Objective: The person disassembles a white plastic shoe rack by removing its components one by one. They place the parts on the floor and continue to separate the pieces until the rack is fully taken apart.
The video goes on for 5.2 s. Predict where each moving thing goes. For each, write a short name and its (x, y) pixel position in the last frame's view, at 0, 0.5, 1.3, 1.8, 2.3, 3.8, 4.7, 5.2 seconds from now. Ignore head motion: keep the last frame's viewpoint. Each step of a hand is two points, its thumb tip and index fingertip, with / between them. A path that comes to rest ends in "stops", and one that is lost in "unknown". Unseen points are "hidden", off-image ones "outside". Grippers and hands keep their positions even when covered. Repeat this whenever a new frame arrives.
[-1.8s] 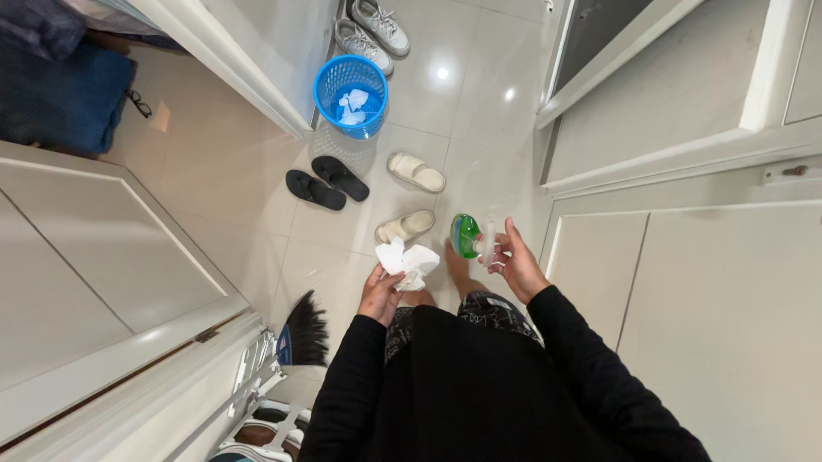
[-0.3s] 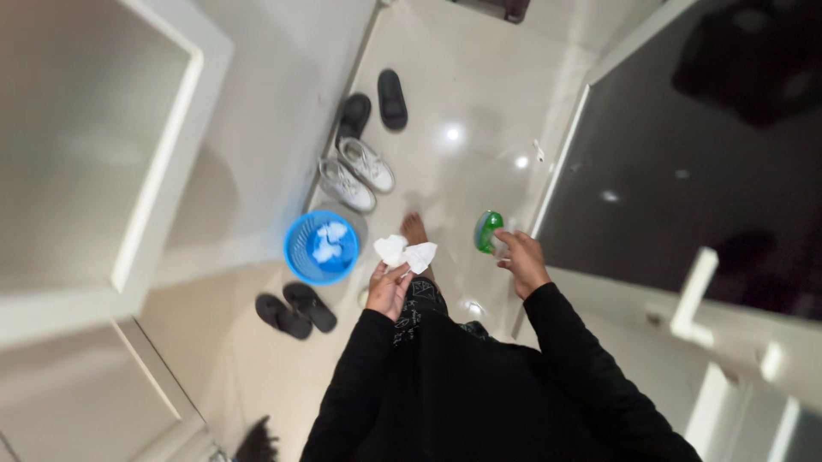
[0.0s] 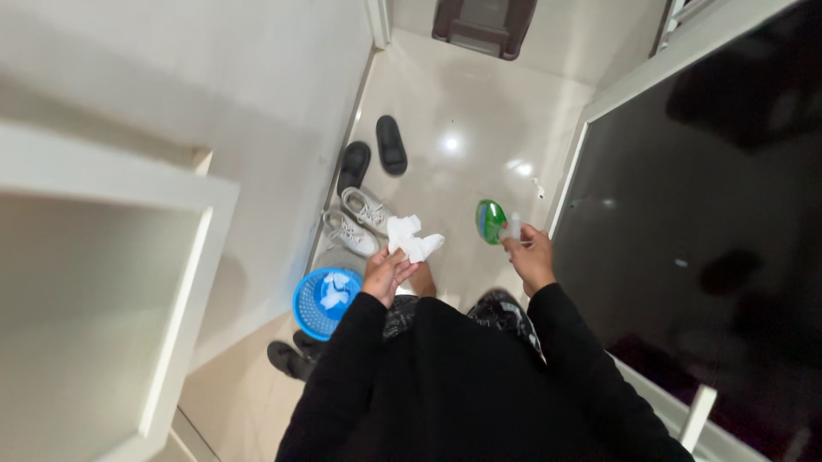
green spray bottle: (496, 223) (482, 57) (417, 16) (403, 28) (405, 26) hidden hidden hidden
crumpled white tissue: (411, 240) (425, 147) (417, 83) (393, 73) (393, 73) hidden hidden hidden
left hand: (401, 251)/(406, 245) (413, 150)/(414, 148) (417, 86)/(412, 97) (408, 88)/(408, 95) (425, 84)/(427, 90) (458, 342)/(460, 336) outside outside
right hand: (502, 240)/(504, 226) (498, 74)/(504, 63) (430, 33)/(423, 26) (418, 42)/(409, 35) (434, 55)/(431, 55) (411, 280)/(411, 279) outside outside

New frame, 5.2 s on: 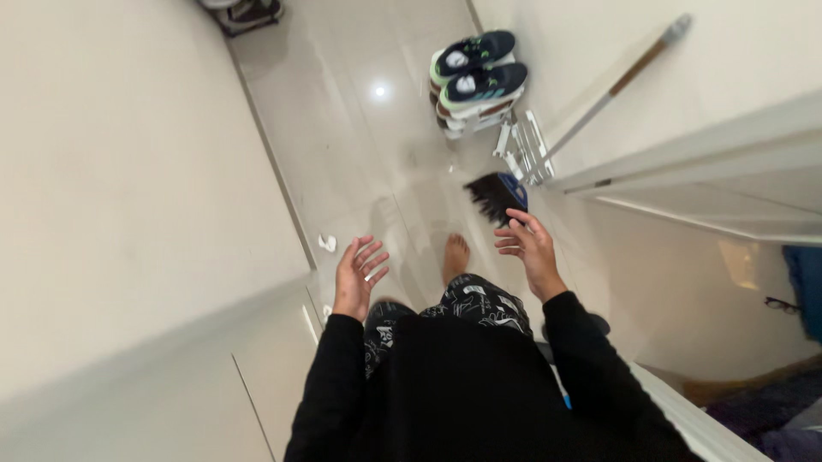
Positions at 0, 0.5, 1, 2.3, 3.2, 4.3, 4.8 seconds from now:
navy running shoe: (473, 54) (473, 54) (473, 54) outside (447, 31) stops
navy running shoe: (484, 85) (484, 85) (484, 85) (437, 9) (457, 49) stops
brown lace-up shoe: hidden hidden hidden hidden (472, 80) (421, 75) (416, 78)
left hand: (355, 241)/(372, 237) (352, 69)/(358, 82) (410, 48)/(414, 50) outside (409, 37)/(418, 36) (427, 76)/(430, 75) (393, 75)/(399, 76)
right hand: (516, 221)/(508, 212) (483, 115)/(484, 115) (438, 95)/(448, 92) (394, 31)/(405, 21) (419, 56)/(429, 54) (432, 107)/(443, 106) (406, 102)/(417, 100)

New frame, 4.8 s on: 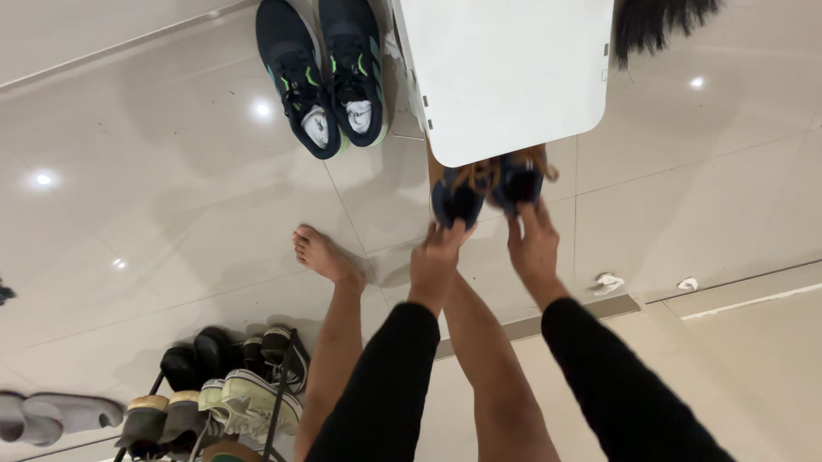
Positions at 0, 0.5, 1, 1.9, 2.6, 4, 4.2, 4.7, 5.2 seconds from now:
brown lace-up shoe: (456, 186) (348, 261) (205, 167) (187, 116) stops
brown lace-up shoe: (518, 177) (395, 262) (252, 209) (233, 102) stops
pair of dark grey slip-on shoes: (397, 44) (397, 44) (397, 44) (397, 44) (397, 44) (174, 266) (135, 270) (98, 180) (121, 159)
left hand: (452, 234)/(458, 224) (368, 329)/(372, 317) (237, 249)/(235, 229) (339, 224)/(339, 209) (457, 189)/(437, 162) (187, 291)/(176, 305) (162, 315)/(136, 307) (146, 242)/(126, 223) (230, 230)/(201, 216)
right hand: (512, 214)/(517, 194) (416, 327)/(418, 318) (286, 271)/(292, 267) (382, 205)/(381, 189) (456, 149)/(456, 135) (224, 352)/(198, 338) (218, 350)/(188, 339) (239, 312)/(227, 299) (367, 232)/(369, 228)

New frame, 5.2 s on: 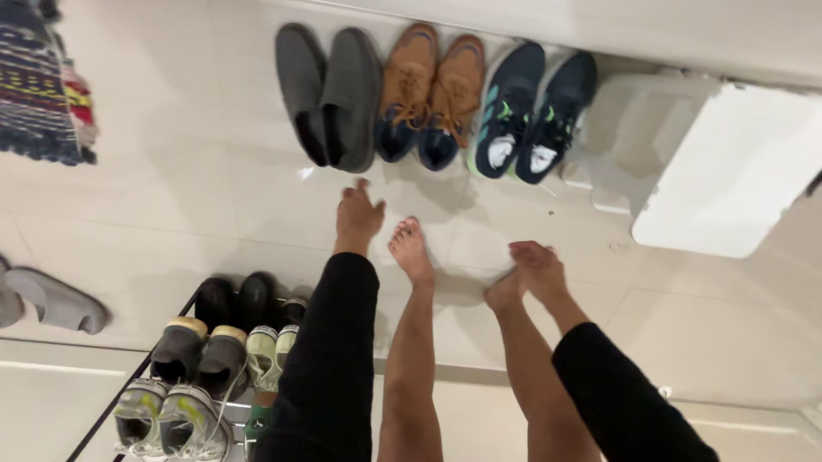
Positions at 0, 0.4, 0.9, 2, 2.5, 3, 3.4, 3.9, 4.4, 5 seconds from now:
white plastic shoe rack: (700, 160) (700, 160) (703, 169) outside outside outside outside outside outside outside
left hand: (382, 199)/(361, 175) (355, 164)/(337, 153) (483, 236)/(477, 228) outside outside outside outside outside outside outside
right hand: (514, 254)/(512, 250) (555, 257)/(552, 252) (649, 220)/(632, 210) outside outside outside outside outside outside outside

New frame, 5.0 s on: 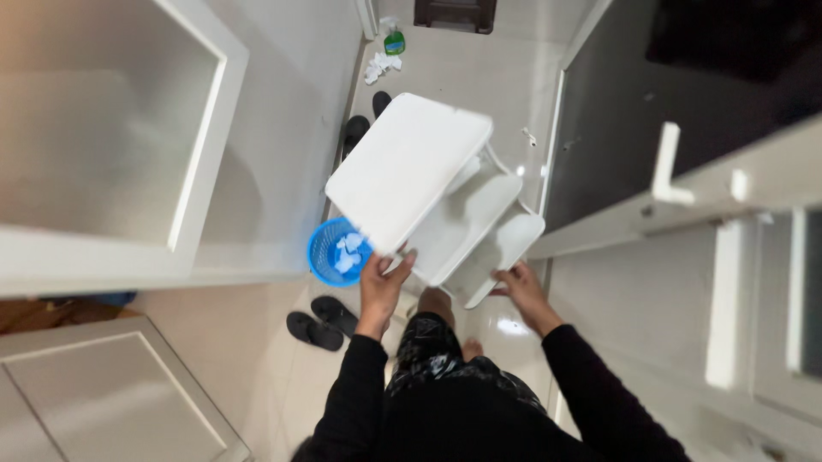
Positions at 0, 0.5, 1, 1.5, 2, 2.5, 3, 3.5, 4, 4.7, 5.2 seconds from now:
white plastic shoe rack: (434, 199) (456, 80) outside outside outside outside outside outside outside outside outside
left hand: (412, 258)/(401, 241) (491, 42)/(483, 27) outside outside outside outside outside outside outside outside outside
right hand: (495, 269)/(493, 265) (505, 149)/(495, 159) outside/(523, 6) outside outside outside outside outside outside outside outside

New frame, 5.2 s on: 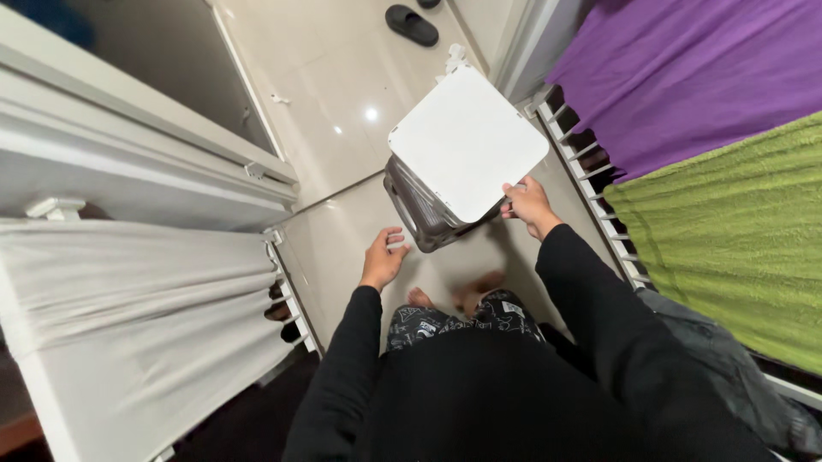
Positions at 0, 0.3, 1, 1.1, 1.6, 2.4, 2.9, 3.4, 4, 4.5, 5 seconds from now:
white plastic shoe rack: (466, 146) (475, 148) (458, 134) (460, 129) (452, 133) (421, 127) (431, 152) (443, 147) (437, 134) (434, 125) (447, 121)
left hand: (408, 248)/(400, 232) (401, 227)/(393, 215) (408, 159)/(395, 128) (410, 161)/(406, 133) (404, 160)/(404, 139) (412, 124)/(413, 129) (435, 144)/(421, 154) (446, 145)/(422, 152) (447, 118)/(440, 147) (439, 84)/(436, 125) (433, 127)/(433, 131)
right hand: (505, 187)/(508, 185) (517, 187)/(542, 172) (422, 153)/(431, 117) (404, 155)/(408, 114) (414, 166)/(420, 133) (407, 126)/(431, 115) (418, 123)/(445, 127) (427, 135)/(468, 129) (440, 114)/(452, 130) (475, 79)/(489, 112) (478, 56)/(486, 104)

